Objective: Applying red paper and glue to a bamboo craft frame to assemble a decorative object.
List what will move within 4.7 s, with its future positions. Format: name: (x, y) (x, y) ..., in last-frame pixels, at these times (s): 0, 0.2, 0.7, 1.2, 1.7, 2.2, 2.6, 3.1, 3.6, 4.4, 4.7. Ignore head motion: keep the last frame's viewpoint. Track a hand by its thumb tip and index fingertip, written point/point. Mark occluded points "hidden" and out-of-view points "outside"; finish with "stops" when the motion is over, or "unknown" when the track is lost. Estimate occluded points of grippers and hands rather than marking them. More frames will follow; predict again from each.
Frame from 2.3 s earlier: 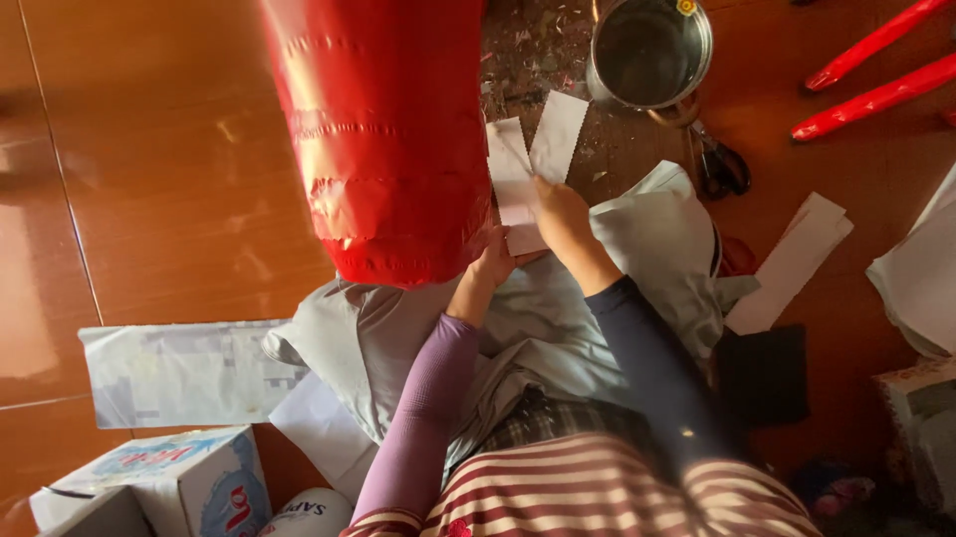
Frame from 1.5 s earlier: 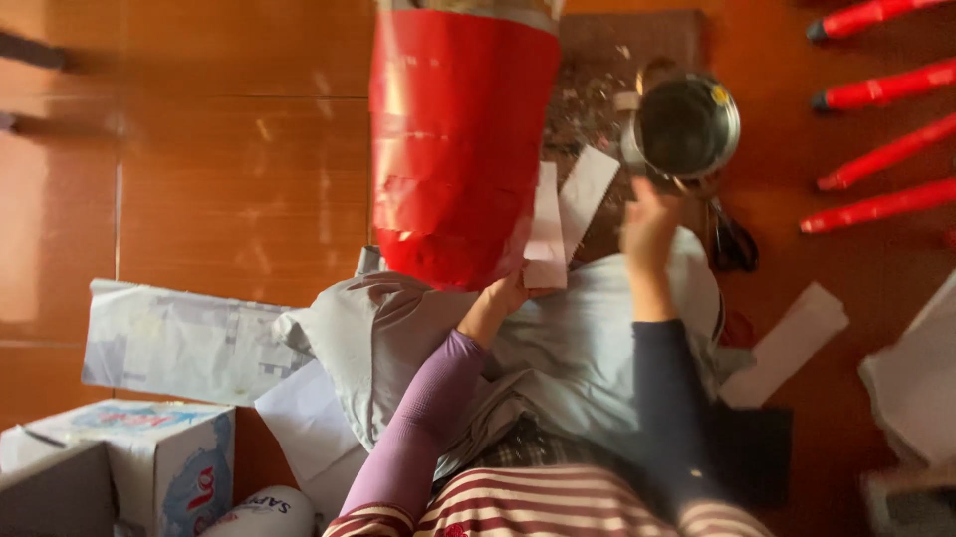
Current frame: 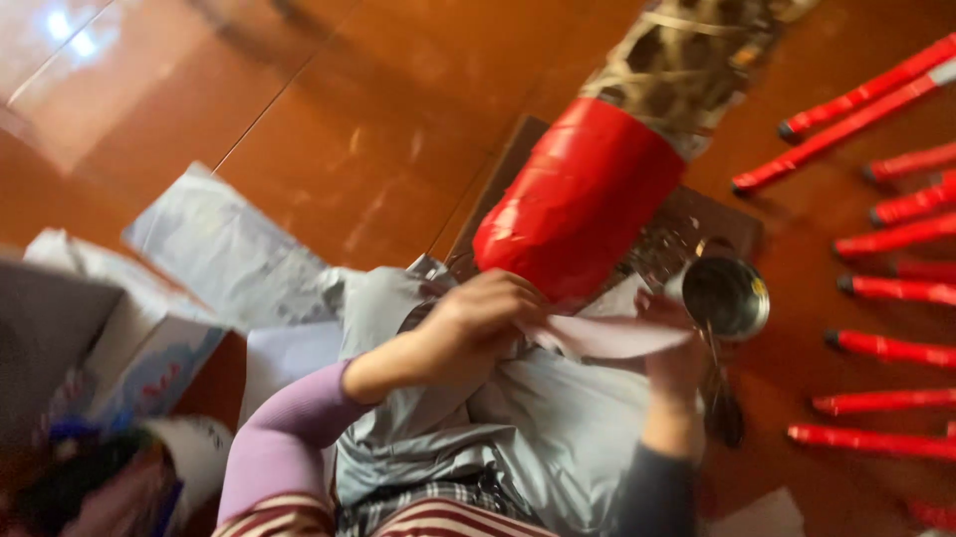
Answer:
bamboo animal frame with red paper: (615, 149) (615, 149) (615, 149) (649, 144) (645, 140) (670, 139) (712, 141) stops
red paper strip with white back: (609, 337) (630, 294) (655, 123) (645, 136) (646, 131) (648, 137) (650, 114) hidden hidden hidden hidden
wooden glue brush: (710, 336) (710, 336) (710, 336) (710, 336) (710, 336) (710, 336) (710, 336) (710, 336) (710, 336) (708, 304) (661, 289)
left hand: (529, 335)/(539, 325) (542, 242)/(554, 227) (599, 44)/(582, 82) (601, 79)/(596, 101) (582, 82)/(595, 70) (575, 112)/(601, 129) (516, 117)/(542, 120) (558, 331)/(554, 338) (578, 319)/(583, 323) stops
right hand: (664, 314)/(646, 305) (727, 265)/(704, 265) (723, 185)/(715, 167) (702, 188)/(681, 162) (727, 192)/(706, 161) (714, 203)/(728, 170) (678, 237)/(690, 211) (592, 328)/(594, 325) (668, 322)/(674, 328) (692, 337)/(677, 328) (669, 336)/(670, 319)

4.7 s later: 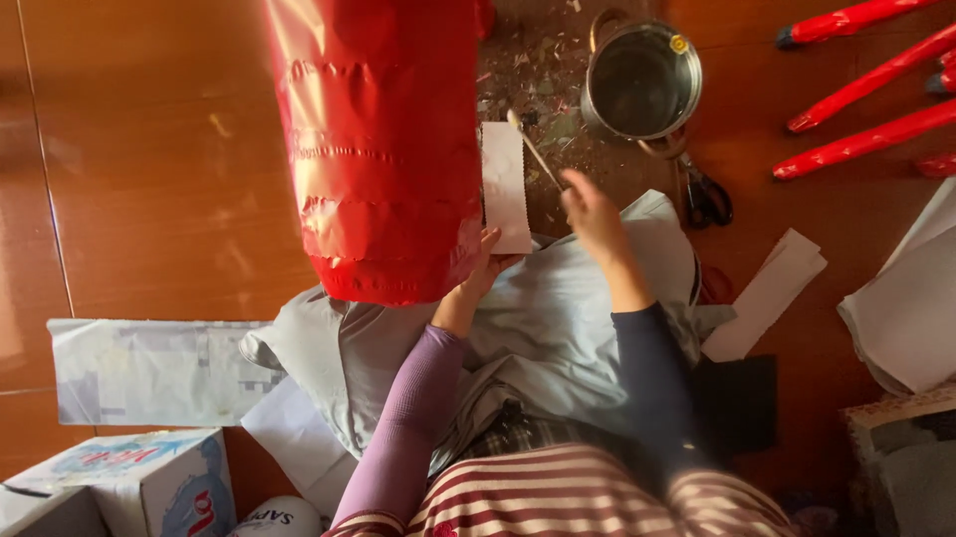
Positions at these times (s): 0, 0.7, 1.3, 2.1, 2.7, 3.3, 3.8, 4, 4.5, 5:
red paper strip with white back: (505, 188) (505, 177) (503, 176) (508, 193) (508, 198) (508, 202) (507, 213) (503, 224) (526, 278) (369, 77)
wooden glue brush: (538, 154) (521, 262) (554, 262) (541, 168) (534, 189) (569, 135) (651, 150) stops
left hand: (497, 230)/(502, 224) (484, 227)/(488, 213) (477, 220)/(494, 215) (489, 235)/(506, 232) (491, 239)/(509, 235) (488, 241)/(511, 239) (484, 241)/(507, 240) (480, 250)/(503, 249) (512, 300)/(519, 287) (213, 2)/(242, 4)
right hand: (574, 193)/(565, 174) (569, 303)/(556, 280) (591, 315)/(579, 285) (563, 216)/(555, 188) (561, 223)/(552, 204) (584, 183)/(579, 165) (533, 265)/(515, 256) (524, 270)/(517, 270) (526, 271)/(520, 232) outside

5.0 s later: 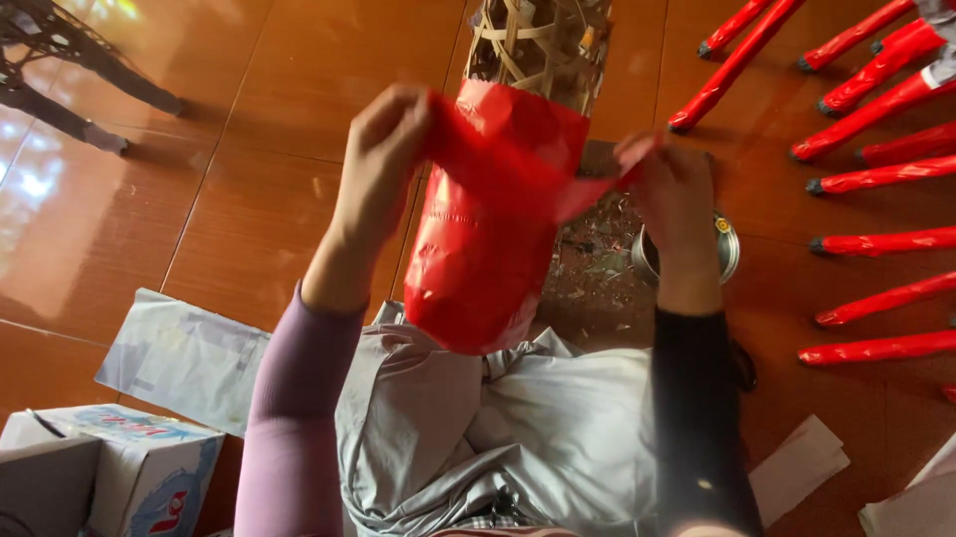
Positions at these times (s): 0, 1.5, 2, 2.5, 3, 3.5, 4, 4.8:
bamboo animal frame with red paper: (515, 142) (458, 223) (392, 289) (387, 292) (385, 312) (456, 201) (510, 180) (538, 158)
red paper strip with white back: (523, 176) (467, 222) (408, 303) hidden hidden hidden hidden hidden
left hand: (427, 110)/(441, 115) (391, 172)/(427, 149) (321, 222)/(371, 197) (297, 286)/(342, 258) (309, 227)/(359, 196) (386, 197)/(430, 170) (429, 248)/(400, 199) (471, 267)/(461, 234)
right hand: (648, 154)/(636, 161) (559, 224)/(512, 204) (489, 293)/(488, 238) (467, 367)/(442, 318) (468, 352)/(447, 293) (409, 235)/(488, 84) (521, 141)/(517, 121) (540, 290)/(564, 233)

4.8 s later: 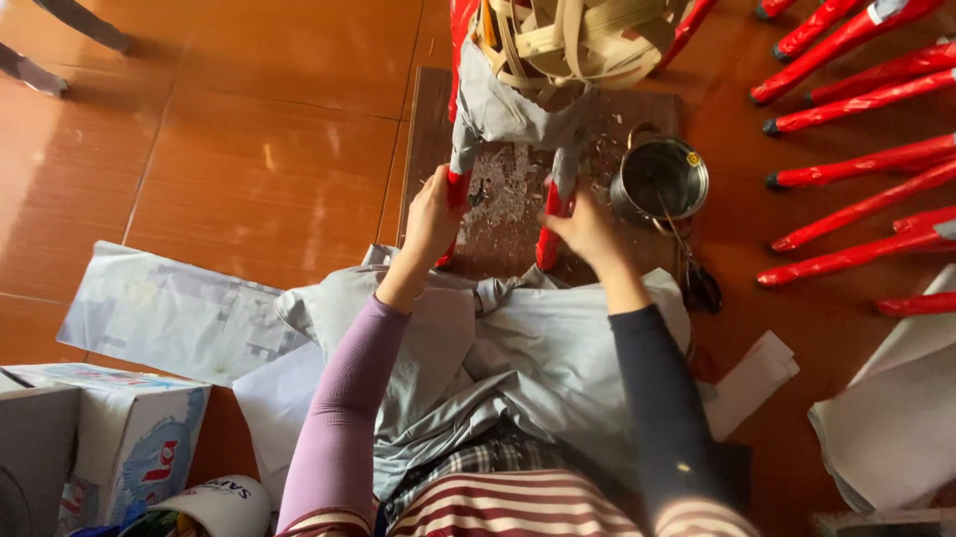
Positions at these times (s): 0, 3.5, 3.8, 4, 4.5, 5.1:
bamboo animal frame with red paper: (530, 82) (538, 160) stops
left hand: (465, 203)/(454, 168) (422, 228)/(425, 224) (447, 238)/(452, 245) (508, 359)/(514, 360) (510, 374)/(520, 362) (508, 336)/(516, 330)

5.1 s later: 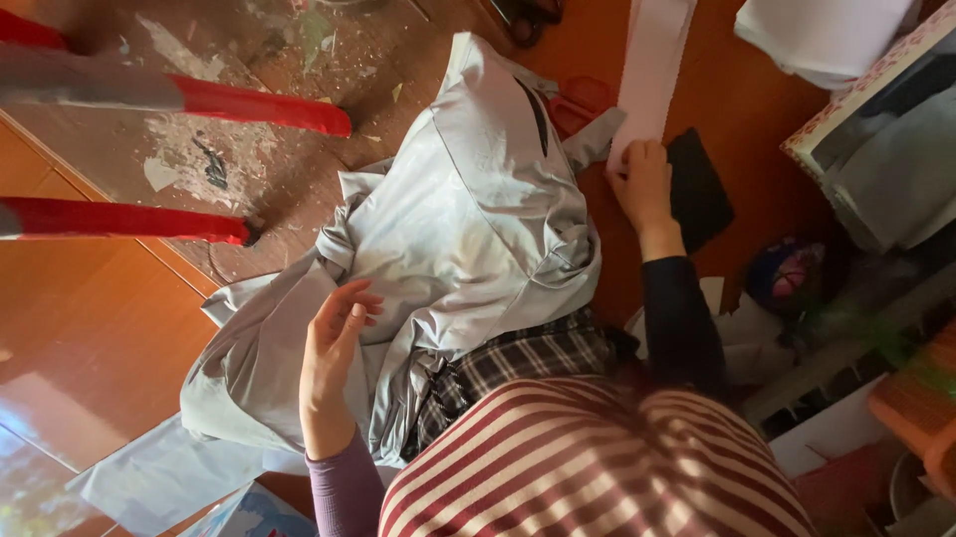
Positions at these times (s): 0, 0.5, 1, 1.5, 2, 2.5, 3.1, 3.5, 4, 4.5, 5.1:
red paper strip with white back: (651, 82) (595, 84) (358, 289) (294, 291) (259, 315) (270, 320) (283, 328) (298, 335) (296, 303) (290, 323) (282, 338)
red-handled scissors: (577, 103) (577, 103) (577, 103) (577, 103) (575, 104) (410, 314) (336, 393) (365, 323) (322, 250) (408, 378) (365, 340)
left hand: (360, 305)/(368, 282) (379, 292)/(398, 268) (340, 283)/(338, 256) (296, 309)/(271, 274) (266, 345)/(197, 302) (271, 357)/(220, 299) (281, 359)/(242, 304) (287, 361)/(267, 303) (289, 322)/(262, 311) (265, 306)/(273, 293) (248, 324)/(277, 322)
right hand: (611, 174)/(624, 154) (550, 147)/(544, 144) (410, 320)/(395, 306) (563, 106)/(563, 89) (585, 93)/(571, 52) (462, 327)/(428, 328) (380, 357)/(363, 391) (395, 293)/(388, 331) (338, 283)/(323, 248) (409, 388)/(372, 374) (390, 360)/(376, 340)

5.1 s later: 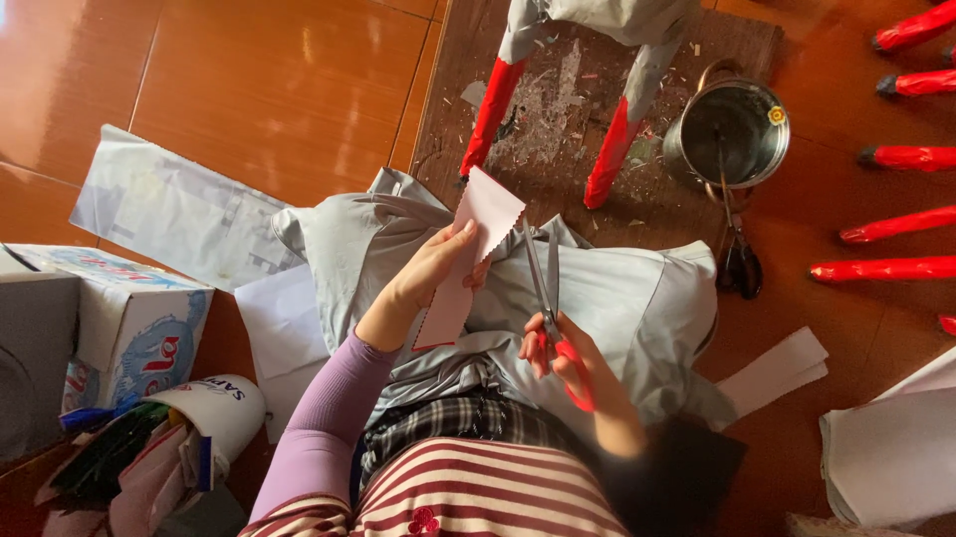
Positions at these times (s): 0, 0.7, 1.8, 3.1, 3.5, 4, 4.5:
red paper strip with white back: (471, 254) (552, 284) (523, 262) (539, 200) (543, 200) (532, 196) (535, 191)
wooden glue brush: (723, 176) (723, 176) (723, 176) (697, 187) (693, 180) (741, 193) (530, 163)
red-handled scissors: (551, 328) (591, 336) (705, 409) (707, 425) stops
left hand: (473, 224)/(481, 243) (533, 281)/(534, 299) (540, 244)/(554, 263) (514, 227)/(506, 204) (501, 215)/(504, 206) (510, 226)/(517, 221) (513, 227)/(516, 217)
right hand: (560, 359)/(527, 329) (617, 375)/(572, 355) (708, 415)/(714, 425) (675, 228)/(689, 215) (667, 232)/(669, 219) (698, 271)/(691, 261) (554, 204)/(544, 183)

